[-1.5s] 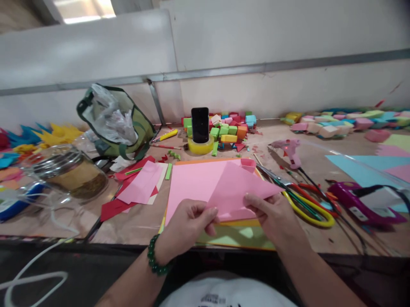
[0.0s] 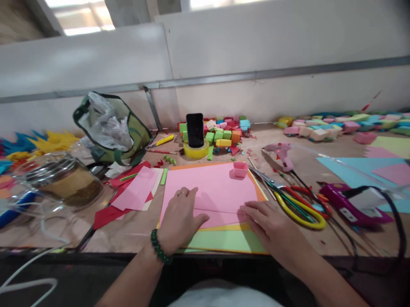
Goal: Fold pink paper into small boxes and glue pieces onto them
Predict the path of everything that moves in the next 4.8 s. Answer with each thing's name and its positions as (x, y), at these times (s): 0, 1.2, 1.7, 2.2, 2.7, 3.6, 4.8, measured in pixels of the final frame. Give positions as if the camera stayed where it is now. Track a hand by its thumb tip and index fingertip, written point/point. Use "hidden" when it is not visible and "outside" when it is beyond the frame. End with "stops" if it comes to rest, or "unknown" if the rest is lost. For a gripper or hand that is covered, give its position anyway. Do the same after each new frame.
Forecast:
pink square folding paper: (217, 203) (211, 235) (227, 236) (215, 224) (209, 212) (213, 211) (215, 211)
left hand: (205, 213)/(198, 189) (207, 212)/(210, 211) (191, 223)/(214, 213) (229, 285)/(222, 222) (197, 225)/(200, 232) (197, 211)/(195, 202) (196, 203)/(191, 209)
right hand: (249, 215)/(241, 210) (240, 217)/(225, 213) (233, 238)/(226, 224) (243, 236)/(220, 227) (240, 224)/(228, 220) (233, 207)/(229, 191) (238, 197)/(240, 204)

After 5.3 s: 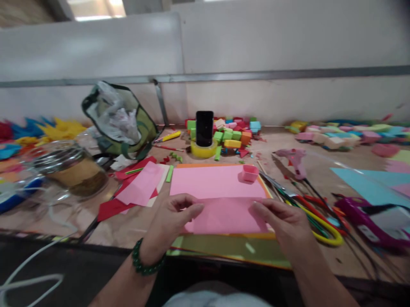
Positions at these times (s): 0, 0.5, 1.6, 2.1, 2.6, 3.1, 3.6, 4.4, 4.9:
pink square folding paper: (225, 216) (225, 215) (217, 216) (214, 208) (213, 211) (211, 213) (218, 216) (211, 214) (214, 214)
left hand: (203, 206)/(196, 212) (199, 205)/(197, 207) (194, 204)/(187, 212) (194, 200)/(192, 202) (202, 223)/(211, 223) (203, 225)/(203, 231) (202, 228)/(202, 232) (187, 238)/(201, 229) (182, 240)/(197, 228)
right hand: (251, 204)/(248, 208) (249, 206)/(249, 204) (243, 203)/(252, 216) (232, 203)/(238, 212) (228, 213)/(217, 219) (217, 230)/(211, 233) (249, 233)/(232, 236) (222, 238)/(214, 238) (240, 232)/(231, 234)

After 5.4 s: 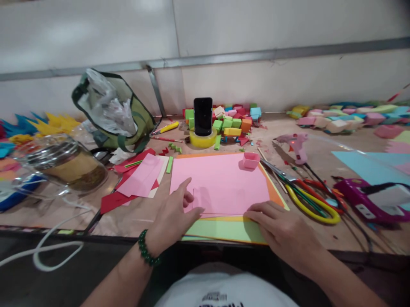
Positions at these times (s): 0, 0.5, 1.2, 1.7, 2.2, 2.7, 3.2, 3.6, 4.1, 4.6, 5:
pink square folding paper: (220, 201) (221, 201) (221, 221) (222, 214) (226, 207) (224, 202) (225, 203) (225, 205) (232, 199) (228, 200) (227, 202)
left hand: (199, 207)/(189, 181) (204, 205)/(198, 197) (193, 220)/(205, 215) (196, 232)/(204, 233) (205, 200)/(196, 208) (206, 193)/(200, 195) (206, 195)/(201, 185) (210, 197)/(200, 178) (207, 191)/(202, 201) (206, 191)/(195, 206) (207, 192)/(197, 204)
right hand: (263, 218)/(246, 218) (241, 207)/(239, 187) (242, 214)/(230, 212) (249, 223)/(231, 221) (242, 206)/(258, 221) (240, 201)/(243, 196) (240, 203)/(242, 196) (241, 203)/(252, 210) (249, 193)/(253, 195) (250, 191)/(249, 194) (253, 189)/(252, 197)

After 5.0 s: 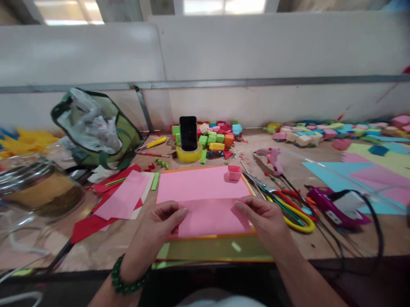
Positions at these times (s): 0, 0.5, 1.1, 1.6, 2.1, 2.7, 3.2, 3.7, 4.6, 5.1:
pink square folding paper: (211, 217) (216, 219) (212, 223) (212, 221) (206, 209) (204, 211) (201, 215) (207, 217) stops
left hand: (192, 208)/(182, 222) (192, 210)/(185, 222) (187, 214)/(183, 230) (189, 213)/(181, 230) (185, 204)/(183, 208) (186, 218)/(203, 218) (182, 220)/(200, 226) (192, 231)/(195, 235) (166, 242)/(187, 233) (170, 233)/(183, 229)
right hand: (235, 203)/(236, 211) (237, 204)/(237, 208) (236, 205)/(237, 212) (235, 204)/(237, 208) (222, 196)/(233, 206) (218, 206)/(212, 206) (212, 226)/(202, 232) (224, 228)/(220, 238) (244, 228)/(229, 237) (250, 228)/(238, 240)

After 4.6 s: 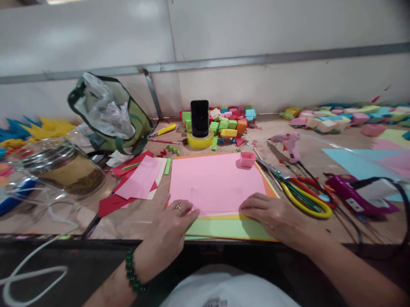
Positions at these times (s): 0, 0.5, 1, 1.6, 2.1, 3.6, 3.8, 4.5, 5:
pink square folding paper: (218, 200) (217, 201) (211, 204) (220, 212) (218, 201) (222, 207) (220, 208) (217, 196) (216, 199)
left hand: (181, 221)/(200, 214) (184, 213)/(196, 210) (204, 202)/(206, 185) (199, 216)/(209, 215) (189, 212)/(204, 198) (217, 229)/(224, 222) (200, 223)/(211, 216) (195, 203)/(194, 195) (190, 216)/(201, 210)
right hand: (257, 212)/(241, 219) (263, 211)/(251, 221) (223, 200)/(217, 182) (241, 211)/(226, 210) (246, 214)/(235, 209) (247, 214)/(235, 211) (243, 216)/(232, 214) (241, 193)/(238, 177) (253, 200)/(243, 204)

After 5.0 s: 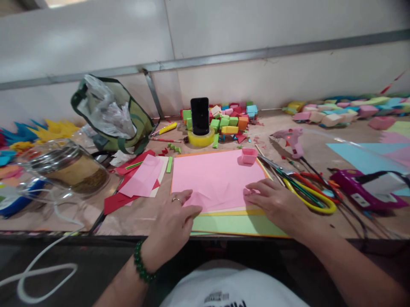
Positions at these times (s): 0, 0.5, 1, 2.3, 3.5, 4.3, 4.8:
pink square folding paper: (218, 196) (227, 198) (223, 206) (224, 210) (216, 198) (229, 198) (233, 200)
left hand: (192, 212)/(203, 207) (205, 203)/(210, 200) (198, 225)/(216, 211) (200, 224)/(217, 213) (192, 215)/(209, 209) (225, 220)/(233, 212) (213, 205)/(220, 205)
right hand: (254, 197)/(245, 201) (260, 200)/(250, 187) (255, 217)/(236, 216) (253, 216)/(240, 216) (249, 202)/(235, 204) (245, 208)/(235, 209) (257, 204)/(238, 191)

